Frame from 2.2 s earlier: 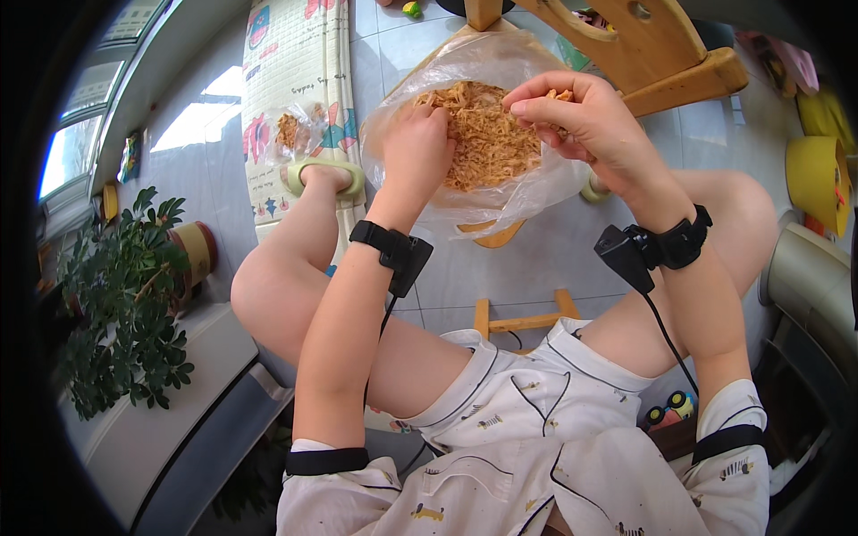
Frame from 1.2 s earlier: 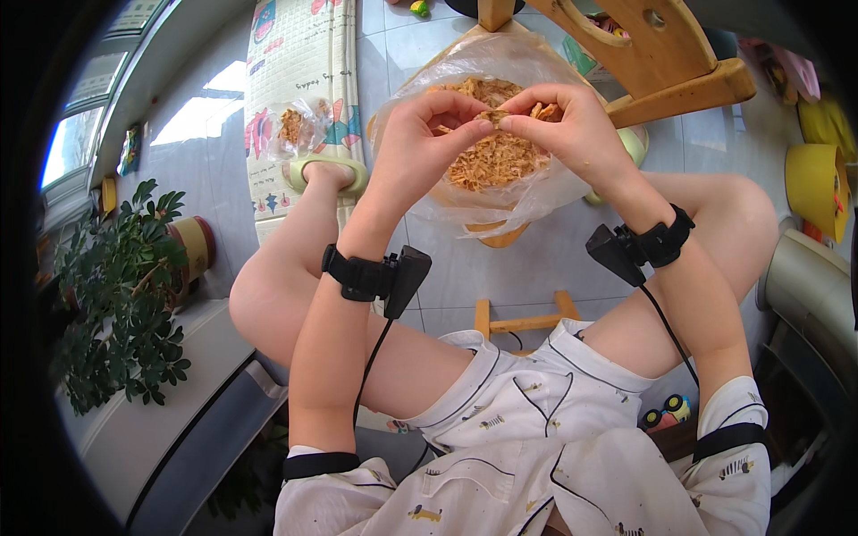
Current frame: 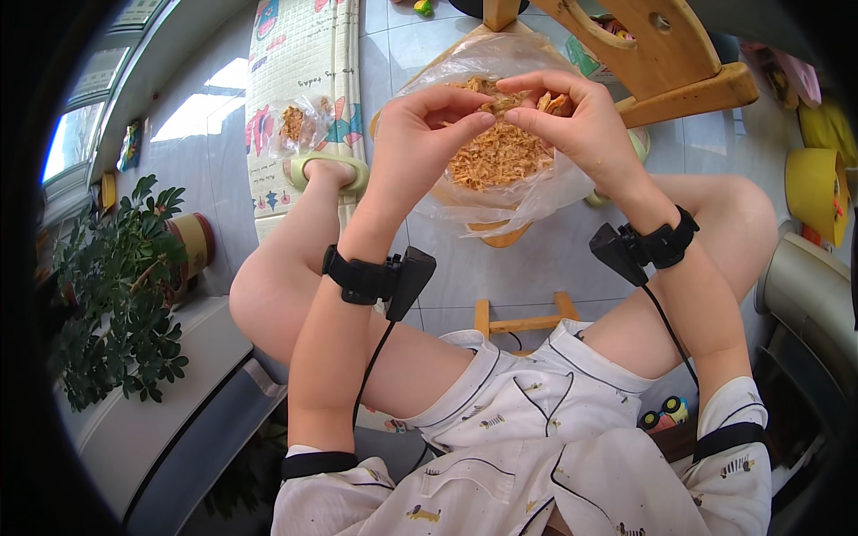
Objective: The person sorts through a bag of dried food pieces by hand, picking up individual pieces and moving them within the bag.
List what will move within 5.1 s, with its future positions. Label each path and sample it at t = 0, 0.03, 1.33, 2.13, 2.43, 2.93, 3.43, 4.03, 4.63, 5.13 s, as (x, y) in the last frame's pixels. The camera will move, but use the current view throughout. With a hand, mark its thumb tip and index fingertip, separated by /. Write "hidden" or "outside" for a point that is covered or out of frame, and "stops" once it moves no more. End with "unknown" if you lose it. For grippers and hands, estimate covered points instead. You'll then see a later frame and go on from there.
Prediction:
left hand: (490, 119)/(490, 105) (491, 119)/(491, 104) (469, 90)/(476, 91) (487, 102)/(488, 112) (485, 97)/(488, 106) (479, 101)/(488, 104) (494, 115)/(492, 114) (483, 114)/(484, 109) (491, 111)/(486, 111) (488, 120)/(484, 116)

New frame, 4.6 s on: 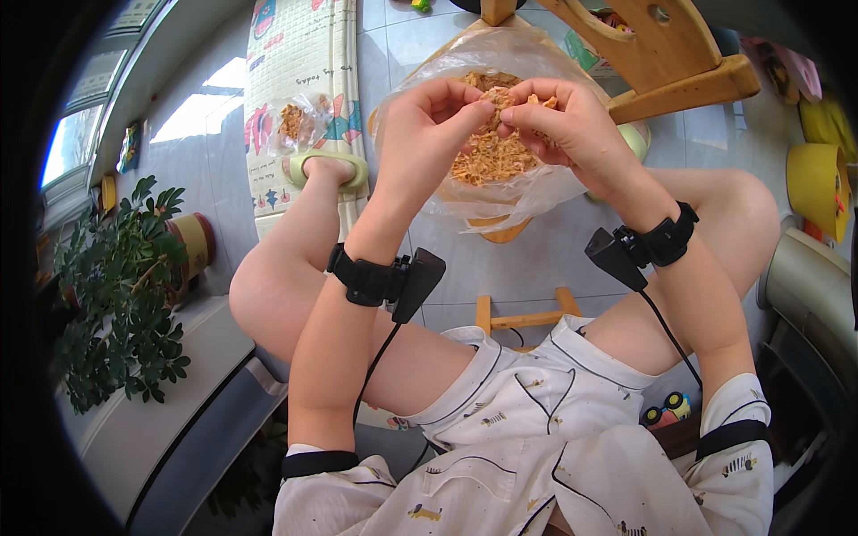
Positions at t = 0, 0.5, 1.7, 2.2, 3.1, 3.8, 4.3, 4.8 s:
handful of orange food scraps: (542, 103) (542, 109) (550, 94) (547, 95) (554, 90) (559, 96) (563, 95) (556, 97)
left hand: (487, 106)/(483, 106) (485, 116)/(481, 111) (489, 112)/(485, 106) (481, 105)/(480, 102) (473, 103)/(478, 97) (477, 108)/(474, 97) (469, 93)/(472, 89) (478, 110)/(476, 100)
right hand: (509, 113)/(506, 114) (506, 120)/(511, 119) (515, 102)/(512, 99) (514, 99)/(513, 101) (524, 93)/(511, 90) (515, 97)/(508, 105) stops

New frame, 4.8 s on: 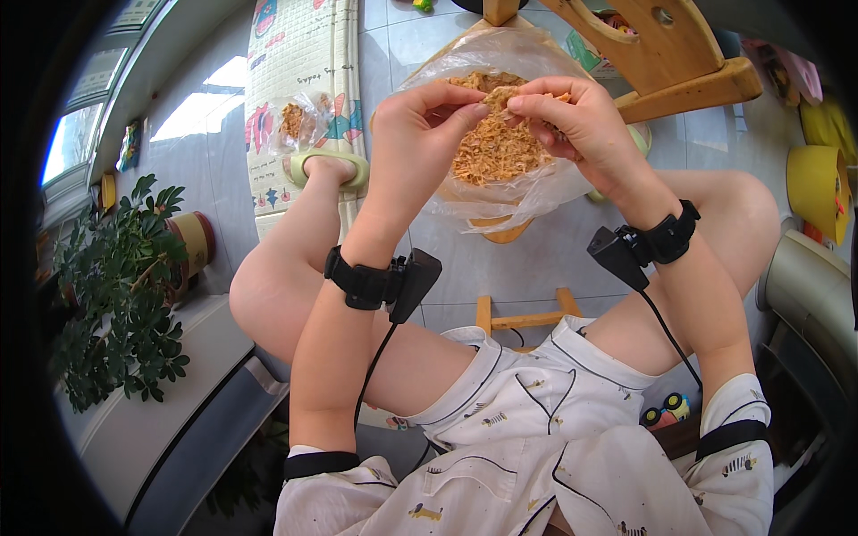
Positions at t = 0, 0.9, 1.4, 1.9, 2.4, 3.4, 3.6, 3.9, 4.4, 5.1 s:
handful of orange food scraps: (560, 98) (552, 105) (554, 102) (557, 98) (564, 102) (550, 121) (547, 125) (556, 115) (553, 125) (555, 118)
brownish dried food piece: (500, 98) (495, 103) (490, 110) (487, 101) (488, 105) (501, 119) (500, 124) (500, 116) (503, 131) (502, 127)
left hand: (482, 109)/(480, 99) (489, 109)/(485, 102) (494, 120)/(491, 96) (486, 109)/(481, 88) (477, 114)/(467, 99) (487, 124)/(482, 120) (488, 127)/(480, 125) (479, 118)/(477, 115) (485, 135)/(483, 128) (487, 133)/(485, 128)
right hand: (518, 100)/(513, 110) (511, 114)/(506, 112) (515, 109)/(515, 113) (517, 104)/(509, 107) (522, 105)/(519, 111) (519, 124)/(513, 115) (516, 130)/(511, 121) (522, 123)/(512, 115) (519, 133)/(510, 126) (517, 130)/(511, 124)

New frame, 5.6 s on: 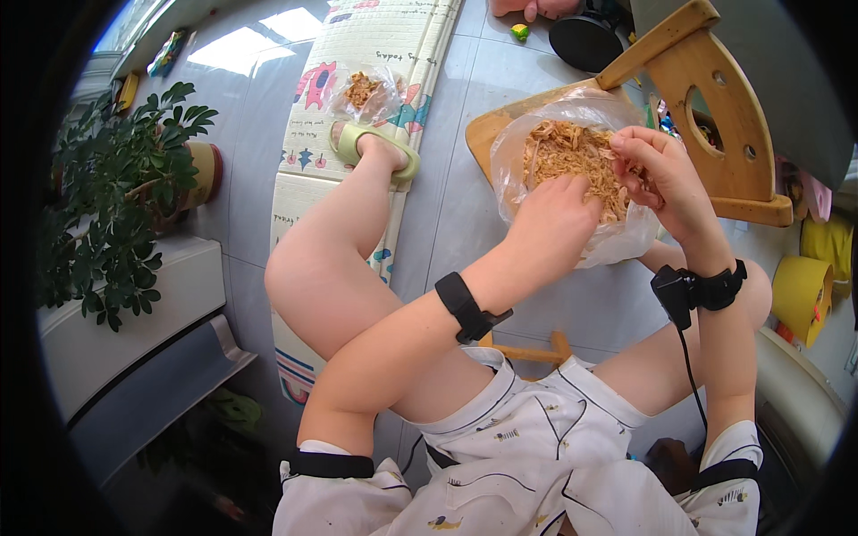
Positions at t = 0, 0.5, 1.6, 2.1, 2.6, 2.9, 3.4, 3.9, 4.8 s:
handful of orange food scraps: (641, 177) (393, 39) hidden hidden hidden hidden hidden hidden hidden
left hand: (577, 228)/(592, 207) (624, 256)/(621, 249) (550, 163)/(548, 148) (543, 213)/(558, 173) (538, 152)/(539, 141) (579, 178)/(577, 161) (588, 182)/(580, 172) (591, 182)/(583, 178) (592, 188)/(579, 177)
right hand: (616, 142)/(617, 152) (375, 65)/(379, 70) (646, 203)/(637, 194) (619, 209)/(618, 193) (615, 191)/(615, 175) (607, 191)/(603, 167) (612, 183)/(605, 177) (606, 190)/(602, 187) (609, 180)/(606, 180)

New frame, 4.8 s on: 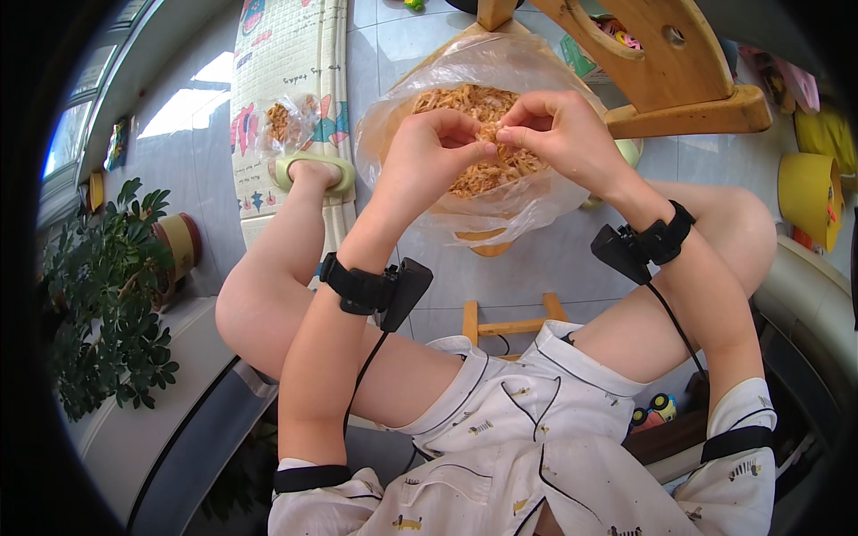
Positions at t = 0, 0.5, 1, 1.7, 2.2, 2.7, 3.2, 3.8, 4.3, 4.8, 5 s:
left hand: (491, 149)/(477, 139) (486, 145)/(475, 139) (481, 136)/(472, 129) (483, 129)/(474, 124) (483, 129)/(478, 124) (488, 132)/(480, 115) (472, 126)/(473, 126) (489, 145)/(481, 132) stops
right hand: (506, 132)/(507, 132) (500, 117)/(494, 119) (504, 122)/(498, 119) (499, 132)/(500, 128) (510, 137)/(505, 113) (505, 126)/(500, 116) (500, 138)/(500, 127) (505, 129)/(506, 125) (515, 109)/(511, 117) (510, 106)/(510, 113) (503, 123)/(503, 119)

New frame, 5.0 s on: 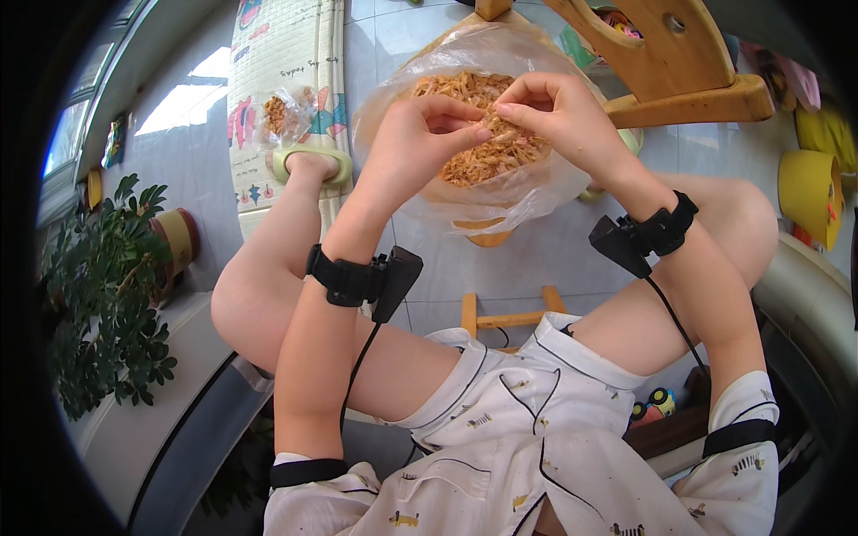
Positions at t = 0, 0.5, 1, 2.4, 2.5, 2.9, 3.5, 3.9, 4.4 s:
pale dried food piece: (495, 121) (485, 104) (484, 111) (477, 106) (477, 107) (483, 101) (474, 106) stops
left hand: (483, 131)/(474, 124) (472, 118)/(464, 110) (469, 128)/(459, 117) (476, 114)/(468, 114) (472, 116)/(466, 115) (468, 109)/(467, 103) (474, 115)/(474, 119) (468, 104)/(470, 112) (471, 113)/(477, 113)
right hand: (501, 112)/(501, 108) (496, 113)/(494, 103) (498, 121)/(494, 110) (492, 118)/(487, 106) (493, 120)/(487, 108) (502, 110)/(492, 98) (494, 118)/(483, 105) stops

